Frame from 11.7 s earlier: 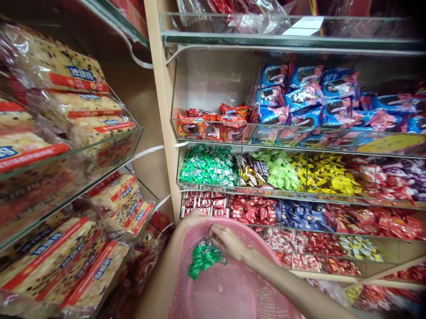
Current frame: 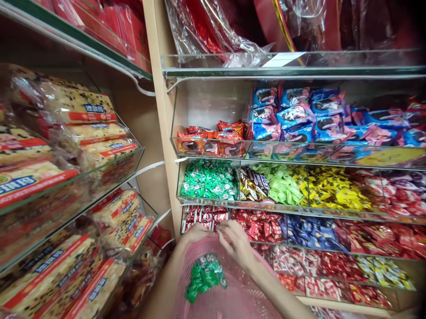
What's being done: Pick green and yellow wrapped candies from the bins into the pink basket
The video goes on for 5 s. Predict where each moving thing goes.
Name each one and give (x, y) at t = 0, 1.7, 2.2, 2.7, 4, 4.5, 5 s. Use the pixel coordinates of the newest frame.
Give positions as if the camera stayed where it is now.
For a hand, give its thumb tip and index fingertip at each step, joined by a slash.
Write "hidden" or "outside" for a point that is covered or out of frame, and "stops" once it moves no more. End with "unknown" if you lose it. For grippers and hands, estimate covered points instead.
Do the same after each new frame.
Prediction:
pink plastic basket: (226, 285) hidden (230, 299) hidden (235, 288) (235, 291) (234, 304)
green wrapped candy: hidden hidden hidden hidden (215, 183) (217, 174) (218, 249)
right hand: (220, 233)/(215, 230) (213, 261)/(210, 255) (207, 265)/(202, 250) (215, 219)/(212, 217) (215, 187)/(214, 185) (219, 177)/(214, 172) (220, 243)/(221, 245)

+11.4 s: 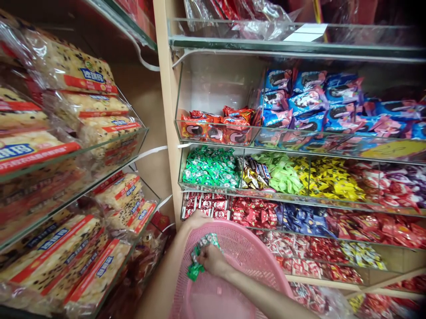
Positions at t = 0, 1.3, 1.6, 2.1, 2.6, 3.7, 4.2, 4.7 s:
pink plastic basket: (230, 277) (231, 267) (231, 263) (232, 265) (231, 265) (229, 280) (230, 273) (231, 271)
green wrapped candy: hidden hidden hidden (218, 167) (213, 168) (201, 251) hidden hidden
right hand: (201, 259)/(202, 265) (209, 173)/(213, 171) (210, 171)/(212, 172) (217, 164)/(216, 168) (214, 164)/(216, 170) (200, 245)/(202, 249) (199, 249)/(196, 250) (210, 192)/(213, 200)

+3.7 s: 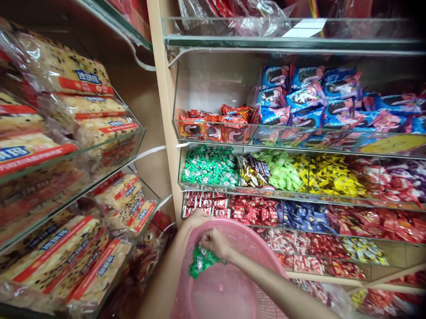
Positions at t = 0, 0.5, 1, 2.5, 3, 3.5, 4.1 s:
green wrapped candy: hidden hidden hidden (206, 229) (195, 247) hidden hidden
right hand: (201, 243)/(203, 247) (200, 247)/(197, 248) (210, 191)/(213, 198) (206, 231)/(208, 233) (199, 247)/(198, 253) (198, 249)/(194, 247) (211, 189)/(207, 185)

